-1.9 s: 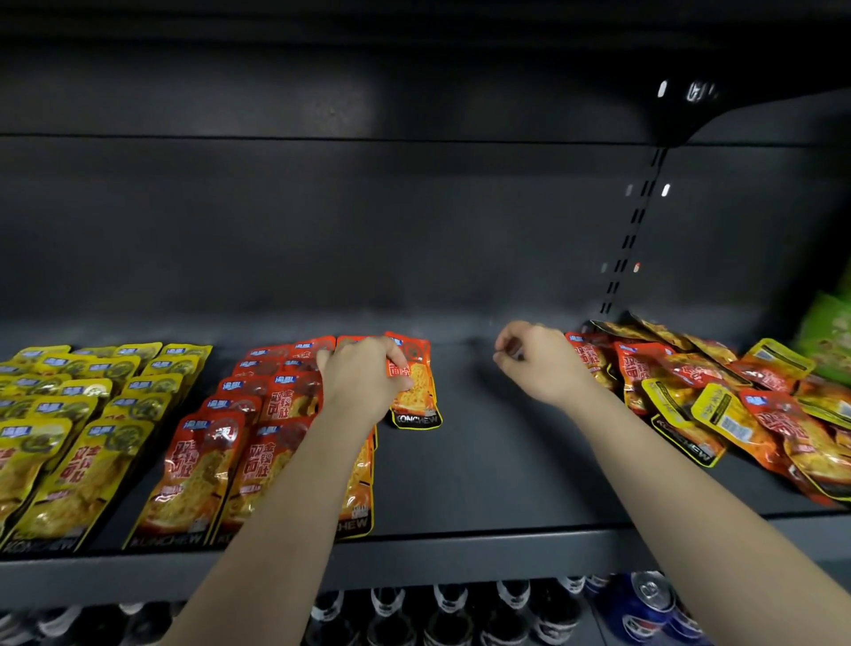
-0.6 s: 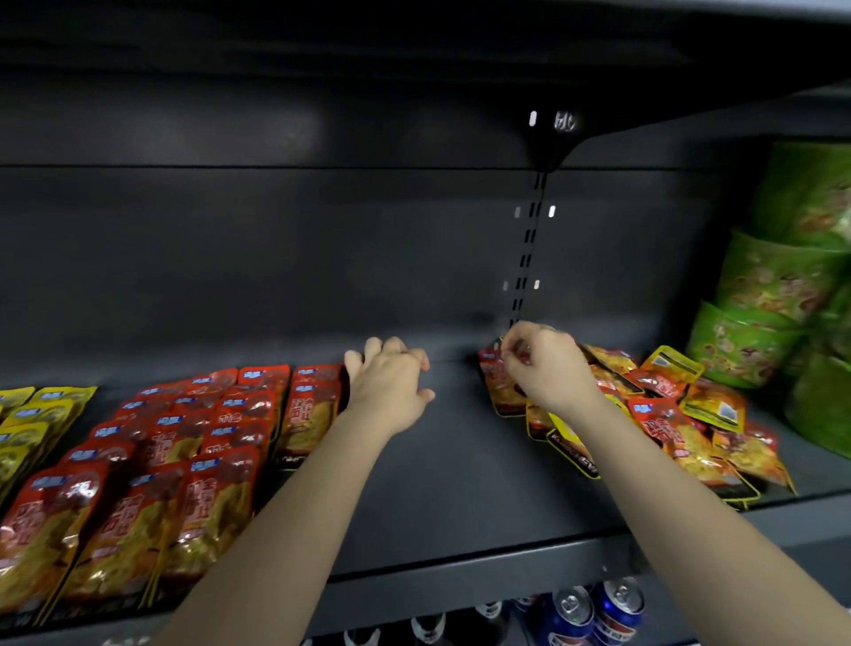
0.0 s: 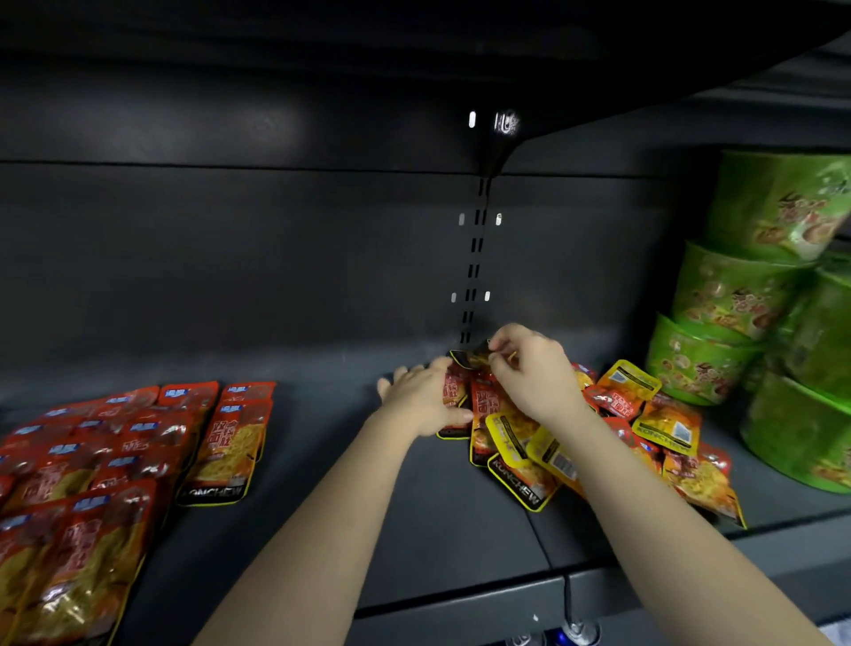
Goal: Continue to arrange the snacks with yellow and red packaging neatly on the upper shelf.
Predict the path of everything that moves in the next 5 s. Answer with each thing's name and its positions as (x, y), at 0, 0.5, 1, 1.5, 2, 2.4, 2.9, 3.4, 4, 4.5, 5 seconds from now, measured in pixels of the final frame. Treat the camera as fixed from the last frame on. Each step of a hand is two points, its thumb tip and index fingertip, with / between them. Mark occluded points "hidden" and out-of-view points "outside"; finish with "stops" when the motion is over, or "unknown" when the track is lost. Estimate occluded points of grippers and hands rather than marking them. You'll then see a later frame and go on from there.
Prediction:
red and yellow snack packet: (455, 400) (449, 404) (456, 329) (510, 331) (504, 337) (490, 342) (396, 360) (272, 417) (217, 474) (227, 427) (227, 427)
red and yellow snack packet: (487, 413) (487, 413) (487, 413) (487, 413) (484, 422) (458, 419) (320, 339) (195, 345) (170, 350) (143, 376) (166, 484)
left hand: (474, 411)/(447, 358) (442, 402)/(457, 385) (436, 348)/(447, 322) (475, 380)/(459, 359) (509, 413)/(466, 370) (470, 404)/(465, 399) (299, 338)/(310, 329) (163, 352)/(184, 333) (146, 358)/(160, 338) (161, 355)/(162, 333) (183, 466)/(175, 402)
right hand: (496, 358)/(491, 353) (492, 356)/(490, 354) (469, 352)/(470, 338) (505, 336)/(513, 326) (500, 340)/(508, 330) (494, 331)/(493, 332) (396, 346)/(396, 331) (262, 383)/(277, 374) (222, 449)/(251, 431) (247, 406)/(274, 404) (297, 412)/(298, 411)

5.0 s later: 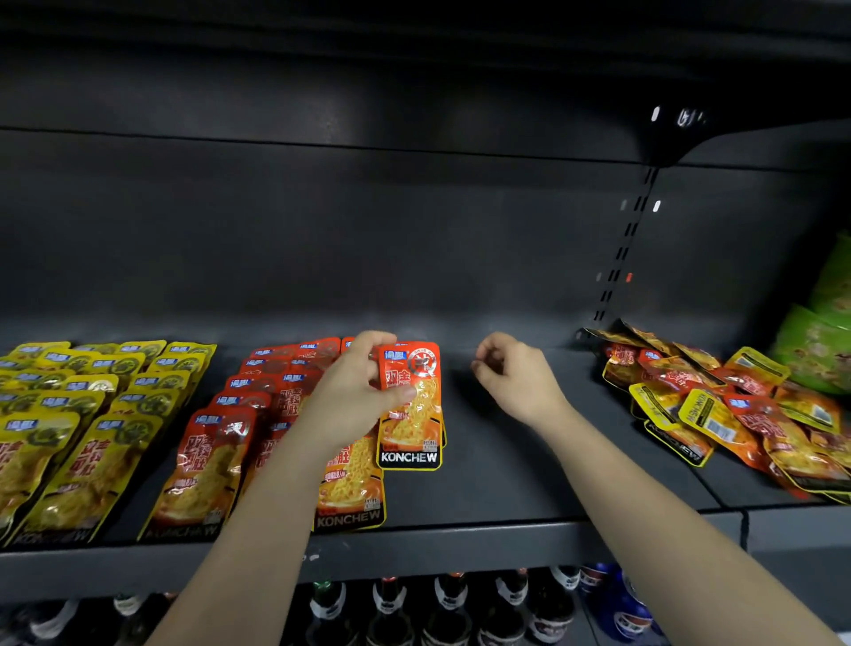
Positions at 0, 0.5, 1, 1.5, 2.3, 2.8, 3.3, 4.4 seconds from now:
red and yellow snack packet: (410, 406) (414, 424) (413, 429) stops
red and yellow snack packet: hidden hidden hidden hidden hidden (655, 370) (647, 324) (709, 354)
left hand: (416, 394)/(403, 345) (423, 408)/(404, 356) (423, 409)/(403, 368) (430, 394)/(402, 358) (619, 378)/(604, 347) (661, 396)/(639, 365) (637, 307)/(644, 289) (661, 373)/(670, 372)
right hand: (477, 365)/(480, 364) (477, 368)/(479, 364) (472, 375)/(473, 370) (480, 364)/(481, 359) (640, 353)/(637, 346) (687, 354)/(683, 348) (683, 323)/(672, 329) (725, 336)/(719, 329)

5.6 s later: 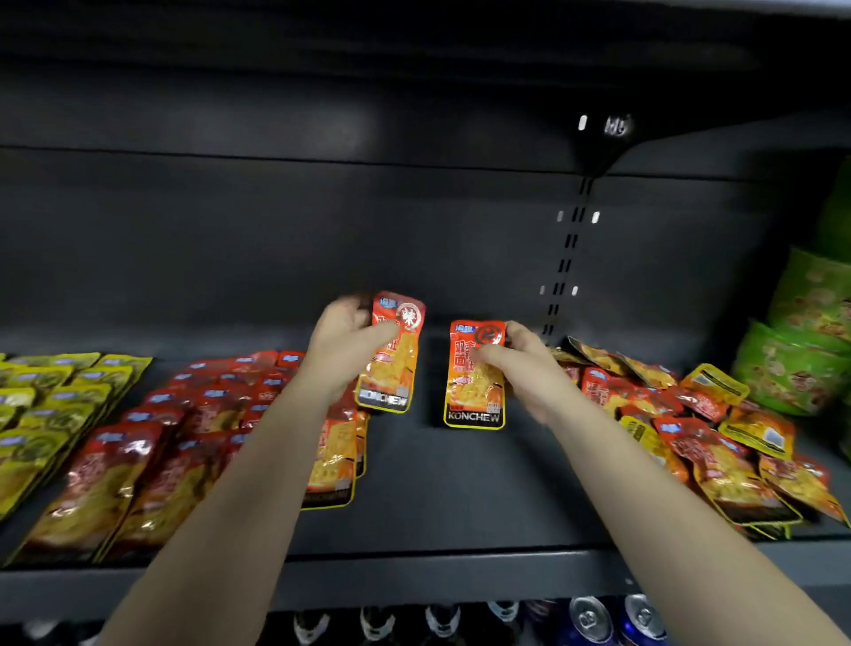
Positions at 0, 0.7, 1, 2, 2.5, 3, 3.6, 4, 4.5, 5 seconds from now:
red and yellow snack packet: (476, 374) (332, 456) (316, 482) stops
red and yellow snack packet: (391, 352) (289, 338) (280, 344) (332, 358) (379, 348) (397, 376) (392, 385) stops
left hand: (392, 334)/(397, 317) (297, 303)/(298, 288) (288, 309)/(287, 293) (343, 323)/(338, 303) (345, 314)/(343, 308) (332, 329)/(331, 316) (325, 345)/(324, 329) (396, 336)/(398, 322) (564, 358)/(562, 341) (614, 397)/(594, 375)
right hand: (470, 357)/(474, 340) (332, 429)/(342, 392) (315, 455)/(322, 425) (343, 354)/(359, 337) (372, 343)/(390, 320) (393, 370)/(400, 351) (392, 371)/(416, 342) (455, 335)/(453, 329) (589, 342)/(584, 334) (617, 351)/(609, 342)

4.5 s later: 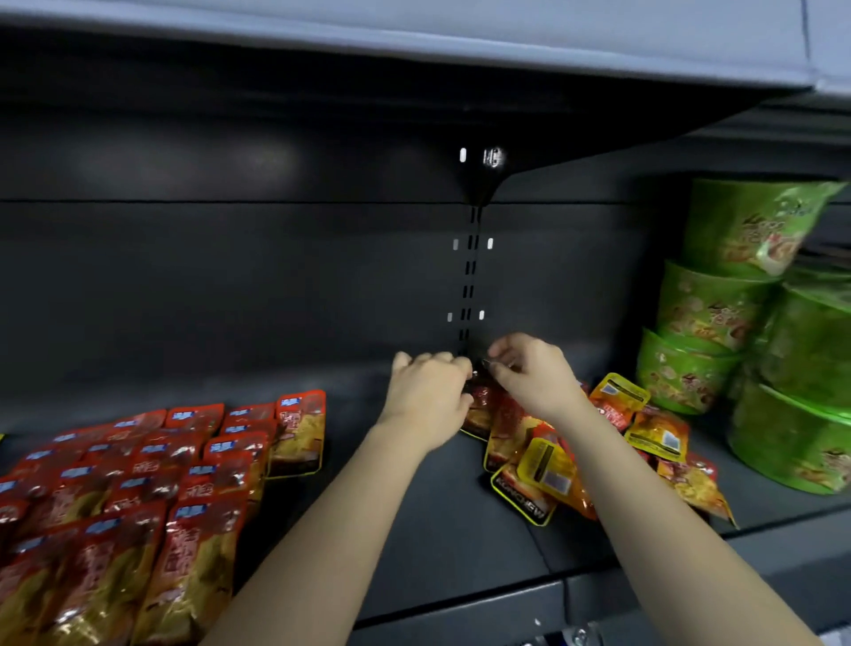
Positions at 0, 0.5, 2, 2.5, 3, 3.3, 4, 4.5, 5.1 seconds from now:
red and yellow snack packet: (509, 429) (518, 420) (529, 357) (523, 361) (497, 359) (439, 378) (300, 444) (294, 461) (287, 465)
red and yellow snack packet: (479, 410) hidden (484, 419) (475, 427) (425, 428) (364, 398) (246, 368) (246, 384) (245, 367)
left hand: (470, 386)/(469, 368) (523, 420)/(505, 398) (488, 409)/(454, 375) (462, 419)/(451, 392) (406, 411)/(422, 413) (370, 392)/(366, 383) (229, 364)/(238, 363) (233, 386)/(236, 391) (211, 371)/(249, 378)
right hand: (494, 366)/(489, 359) (524, 372)/(516, 364) (518, 361)/(533, 346) (513, 367)/(529, 352) (484, 360)/(501, 340) (430, 357)/(438, 351) (299, 419)/(314, 411) (289, 443)/(317, 433) (299, 418)/(323, 418)

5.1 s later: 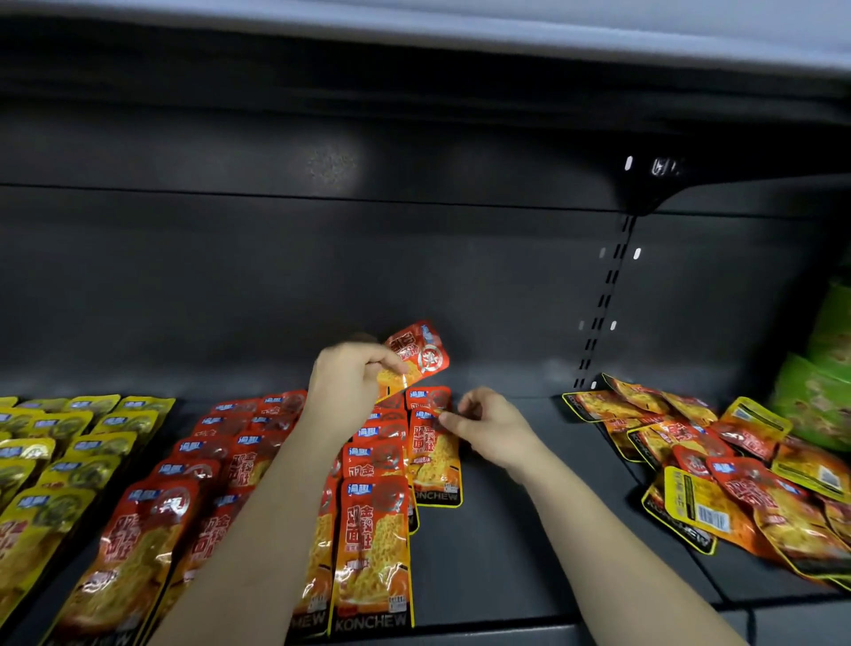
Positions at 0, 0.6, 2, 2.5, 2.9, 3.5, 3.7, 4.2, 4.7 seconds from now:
red and yellow snack packet: (433, 457) (445, 427) stops
red and yellow snack packet: (410, 360) (431, 405) (446, 478) stops
red and yellow snack packet: (596, 406) (596, 406) (596, 406) (596, 406) (596, 406) (617, 409) (612, 406) (641, 383) (671, 387)
left hand: (370, 360)/(405, 370) (430, 390)/(432, 389) (453, 445)/(451, 443) (561, 403)/(558, 399) (619, 389)/(609, 385) (603, 414)/(610, 382) (587, 407)/(601, 399) (616, 370)/(624, 370) (649, 404)/(660, 376)
right hand: (438, 413)/(460, 414) (496, 391)/(506, 391) (518, 397)/(524, 389) (618, 393)/(619, 389) (668, 384)/(664, 379) (656, 391)/(653, 384) (654, 392)/(652, 387) (679, 368)/(660, 364) (700, 359)/(680, 373)

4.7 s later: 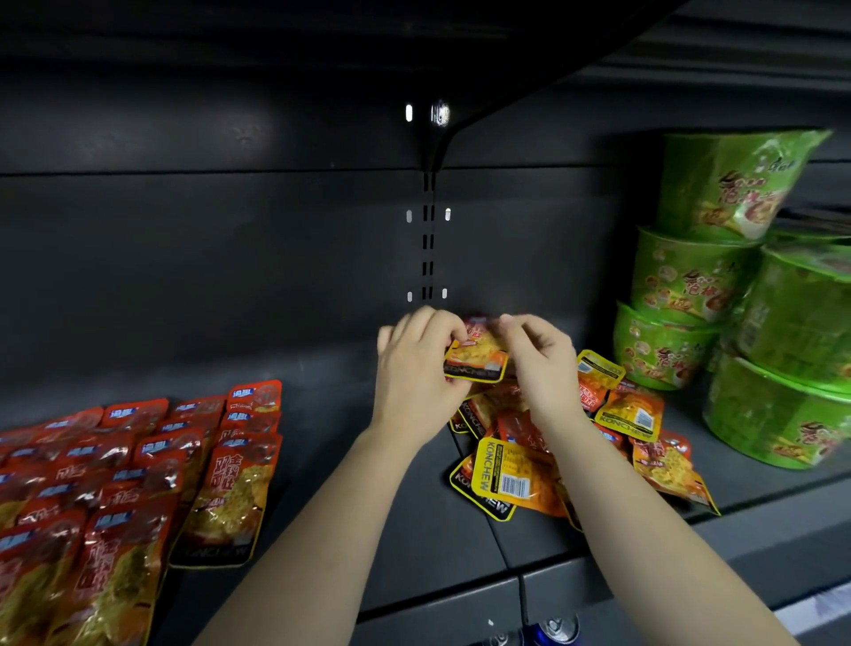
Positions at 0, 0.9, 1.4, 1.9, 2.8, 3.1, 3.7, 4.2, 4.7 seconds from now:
red and yellow snack packet: (476, 352) (503, 353) (465, 355) (311, 435) (204, 562) (207, 550) stops
red and yellow snack packet: (460, 417) (459, 411) (384, 374) (230, 381) (166, 411) (164, 407) (181, 388) (256, 376) (319, 406)
left hand: (459, 372)/(461, 341) (463, 393)/(458, 371) (358, 351)/(367, 353) (206, 360)/(220, 360) (150, 379)/(166, 373) (149, 376)/(164, 369) (166, 364)/(183, 358) (259, 387)/(254, 394) (241, 377)/(237, 368)
right hand: (505, 318)/(490, 336) (499, 335)/(507, 321) (459, 338)/(466, 323) (305, 406)/(318, 402) (208, 534)/(214, 491) (211, 522)/(218, 475) (225, 434)/(254, 419) (278, 367)/(290, 348) (322, 387)/(332, 386)

